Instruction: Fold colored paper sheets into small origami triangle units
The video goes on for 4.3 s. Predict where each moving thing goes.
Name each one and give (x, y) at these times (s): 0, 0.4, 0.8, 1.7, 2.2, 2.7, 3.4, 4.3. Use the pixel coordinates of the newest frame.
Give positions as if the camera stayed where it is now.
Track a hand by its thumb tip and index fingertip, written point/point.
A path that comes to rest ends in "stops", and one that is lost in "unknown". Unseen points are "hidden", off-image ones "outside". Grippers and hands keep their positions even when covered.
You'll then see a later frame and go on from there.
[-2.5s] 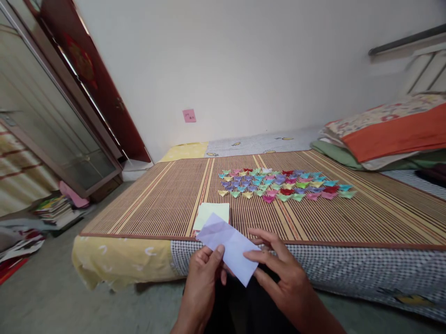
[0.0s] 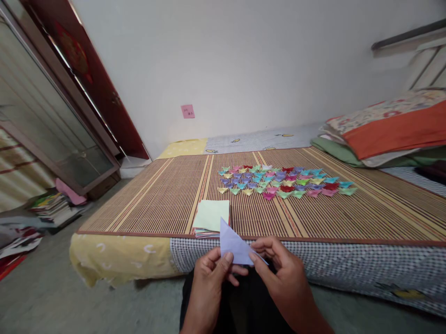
lavender origami paper: (237, 247) (235, 253) (242, 267) (236, 262) (231, 259) (241, 254) (245, 268) (234, 260)
left hand: (236, 249)/(241, 254) (230, 251)/(235, 261) (236, 261)/(246, 268) (236, 251)/(230, 232) (230, 253)/(234, 250) (234, 256)/(222, 227) unknown
right hand: (252, 252)/(252, 250) (259, 249)/(257, 258) (243, 246)/(242, 247) (245, 246)/(233, 245) (251, 252)/(238, 254) (248, 243)/(252, 250) (239, 247)/(239, 255) (242, 241)/(235, 237)

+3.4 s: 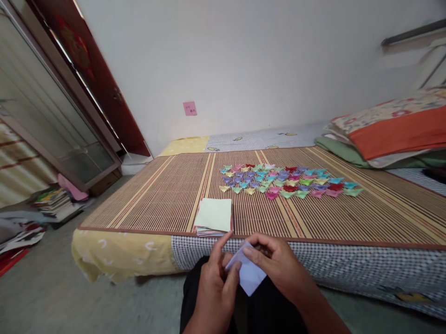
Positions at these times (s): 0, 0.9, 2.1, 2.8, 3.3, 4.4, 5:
lavender origami paper: (248, 269) (237, 260) (232, 261) (236, 272) (235, 272) (240, 279) (242, 276)
right hand: (243, 247)/(242, 255) (246, 241)/(238, 236) (243, 248)/(249, 258) (239, 251)/(246, 262) (240, 251)/(248, 266) (240, 253)/(243, 268) (243, 249)/(246, 263)

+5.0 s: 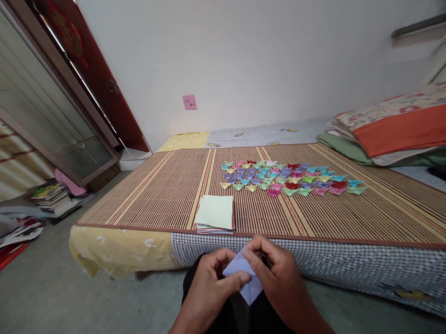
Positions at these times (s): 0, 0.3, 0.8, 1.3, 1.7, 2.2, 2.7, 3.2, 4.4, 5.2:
lavender origami paper: (245, 276) (235, 271) (235, 273) (235, 271) (240, 270) (243, 288) (243, 288) (236, 242) (236, 272) (234, 263)
left hand: (250, 271)/(241, 275) (240, 263)/(236, 271) (235, 261)/(235, 264) (236, 257)/(234, 264) (242, 265)/(240, 269) (248, 277)/(240, 285) (245, 279)/(238, 290) (241, 271)/(242, 256) (219, 254)/(233, 257) (237, 260)/(238, 275)
right hand: (246, 249)/(249, 263) (235, 262)/(243, 271) (236, 262)/(248, 279) (251, 254)/(256, 268) (240, 262)/(251, 278) (241, 265)/(249, 277) (241, 263)/(249, 276) (246, 246)/(249, 255) (252, 276)/(244, 278) (243, 261)/(249, 278)

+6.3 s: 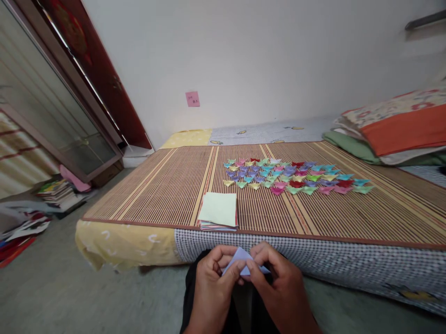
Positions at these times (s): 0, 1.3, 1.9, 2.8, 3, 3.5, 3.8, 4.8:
lavender origami paper: (243, 263) (245, 272) (242, 253) (242, 253) (241, 256) (251, 266) (253, 271) (246, 265)
left hand: (248, 257)/(241, 257) (244, 258)/(237, 269) (251, 260)/(243, 262) (242, 256)/(237, 250) (248, 258)/(247, 259) (252, 262)/(248, 271) (258, 271)/(254, 270) (250, 262)/(240, 271)

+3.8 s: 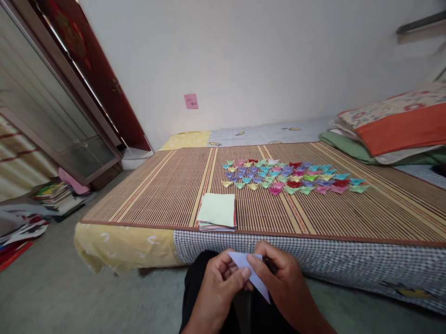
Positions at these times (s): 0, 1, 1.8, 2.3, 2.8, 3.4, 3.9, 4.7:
lavender origami paper: (250, 270) (244, 264) (241, 266) (240, 264) (242, 259) (242, 253) (239, 253) (245, 260)
left hand: (255, 269)/(252, 269) (248, 261)/(238, 271) (239, 252)/(235, 263) (237, 249)/(235, 250) (236, 249)/(238, 254) (242, 259)/(240, 247) (238, 255)/(243, 252) (242, 265)/(239, 267)
right hand: (249, 254)/(259, 276) (241, 255)/(249, 273) (248, 259)/(257, 265) (242, 260)/(248, 266) (244, 258)/(248, 267) (249, 255)/(245, 261) (250, 256)/(243, 261) (253, 254)/(251, 253)

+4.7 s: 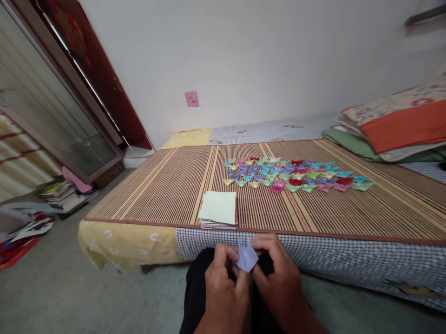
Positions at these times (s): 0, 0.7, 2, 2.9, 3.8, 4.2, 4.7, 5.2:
lavender origami paper: (246, 257) (250, 265) (255, 276) (246, 282) (252, 279) (237, 262) (241, 243) (247, 248)
left hand: (243, 262)/(240, 264) (247, 271)/(247, 260) (248, 259)/(259, 255) (243, 253)/(247, 267) (241, 252)/(252, 264) (231, 240)/(244, 254) (224, 226)/(242, 226) (247, 238)/(251, 249)
right hand: (254, 251)/(252, 250) (256, 261)/(245, 251) (254, 263)/(246, 258) (251, 268)/(241, 264) (251, 264)/(242, 255) (252, 258)/(244, 249) (244, 239)/(249, 246) (250, 242)/(252, 252)

